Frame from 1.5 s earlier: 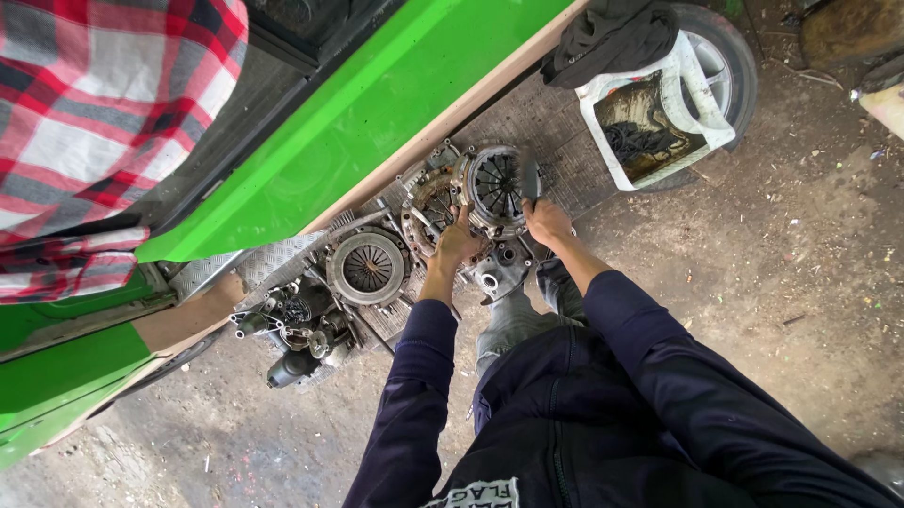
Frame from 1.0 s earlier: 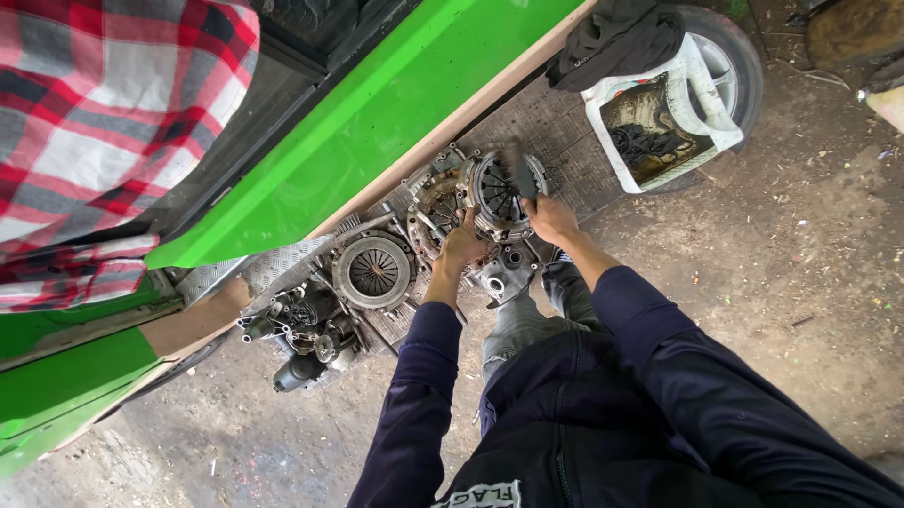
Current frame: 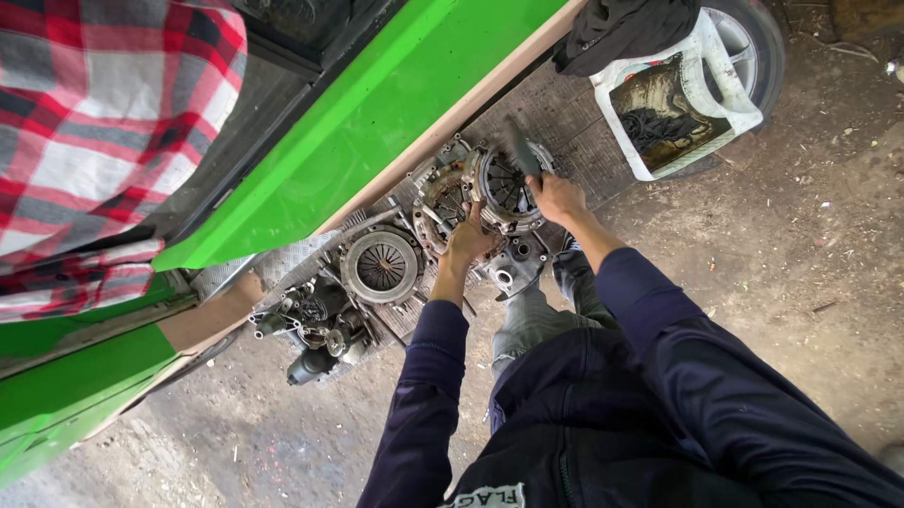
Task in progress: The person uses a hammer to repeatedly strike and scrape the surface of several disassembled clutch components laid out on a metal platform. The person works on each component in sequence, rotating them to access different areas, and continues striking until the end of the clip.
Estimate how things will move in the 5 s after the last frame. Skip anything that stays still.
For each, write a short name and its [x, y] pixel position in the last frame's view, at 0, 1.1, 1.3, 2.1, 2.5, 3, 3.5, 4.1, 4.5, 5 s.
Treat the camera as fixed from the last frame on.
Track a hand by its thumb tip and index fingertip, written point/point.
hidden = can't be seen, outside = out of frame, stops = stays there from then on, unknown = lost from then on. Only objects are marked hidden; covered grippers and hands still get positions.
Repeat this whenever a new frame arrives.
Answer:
dark hand tool (wire brush): [524, 155] [535, 163] [555, 172] [545, 187] [537, 184] [525, 211] [543, 197] [536, 202] [548, 193] [541, 176]
left hand: [497, 236]/[477, 197] [487, 239]/[469, 198] [486, 238]/[468, 194] [494, 241]/[476, 199] [485, 248]/[479, 199] [487, 233]/[479, 186] [472, 237]/[467, 186] [489, 241]/[477, 194] [485, 239]/[476, 193] [494, 235]/[479, 191]
right hand: [531, 177]/[542, 192] [540, 188]/[548, 203] [544, 185]/[556, 205] [546, 219]/[558, 227] [547, 214]/[554, 223] [536, 243]/[551, 240] [543, 236]/[561, 230] [543, 234]/[553, 231] [543, 225]/[555, 222] [542, 206]/[556, 212]

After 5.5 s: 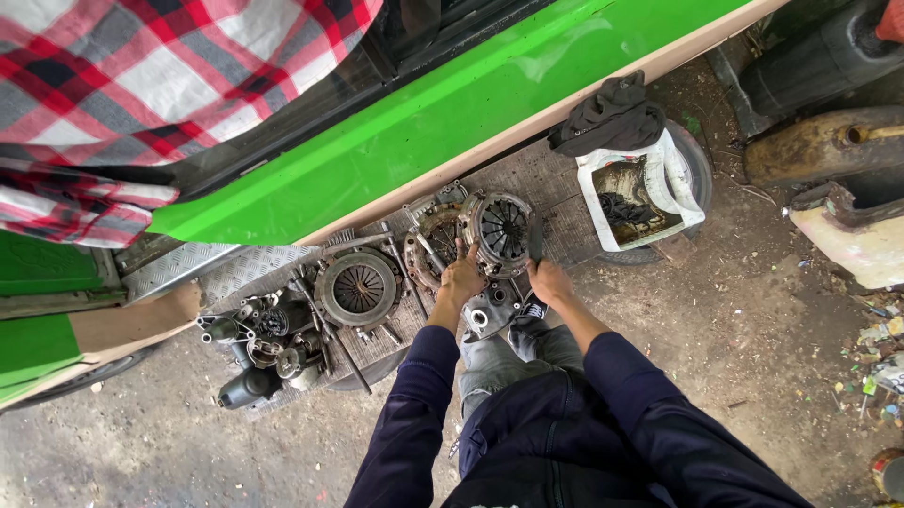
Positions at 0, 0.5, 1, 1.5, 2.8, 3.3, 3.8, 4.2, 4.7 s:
dark hand tool (wire brush): [535, 238] [525, 241] [525, 239] [531, 243] [533, 209] [537, 197] [547, 194] [556, 244] [540, 269]
left hand: [470, 279]/[468, 236] [477, 278]/[468, 236] [481, 277]/[473, 235] [475, 278]/[470, 237] [482, 277]/[472, 234] [483, 276]/[474, 236] [490, 274]/[479, 234] [483, 270]/[471, 229] [478, 275]/[466, 232]
right hand: [525, 257]/[536, 268] [523, 263]/[534, 274] [528, 264]/[539, 277] [531, 271]/[545, 277] [523, 226]/[533, 238] [536, 207]/[544, 220] [552, 204]/[561, 220] [552, 262]/[546, 275] [534, 278]/[525, 295]

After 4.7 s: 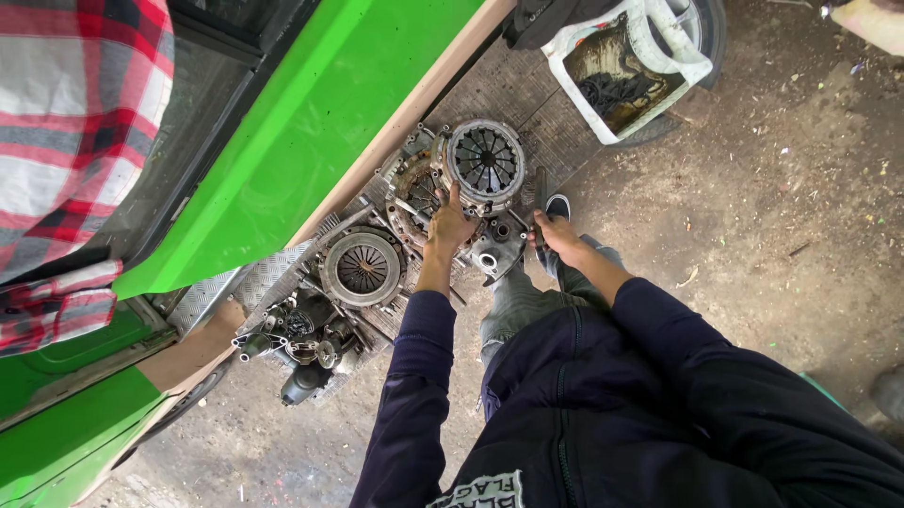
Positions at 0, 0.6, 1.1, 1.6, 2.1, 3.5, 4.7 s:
dark hand tool (wire brush): [541, 195] [543, 177] [530, 194] [540, 194] [530, 181] [516, 149] [499, 149]
right hand: [536, 206]/[532, 226] [543, 202]/[545, 218] [535, 227]/[551, 229] [533, 228]/[551, 226] [526, 218]/[538, 219] [512, 174]/[526, 183] [504, 172]/[519, 171]

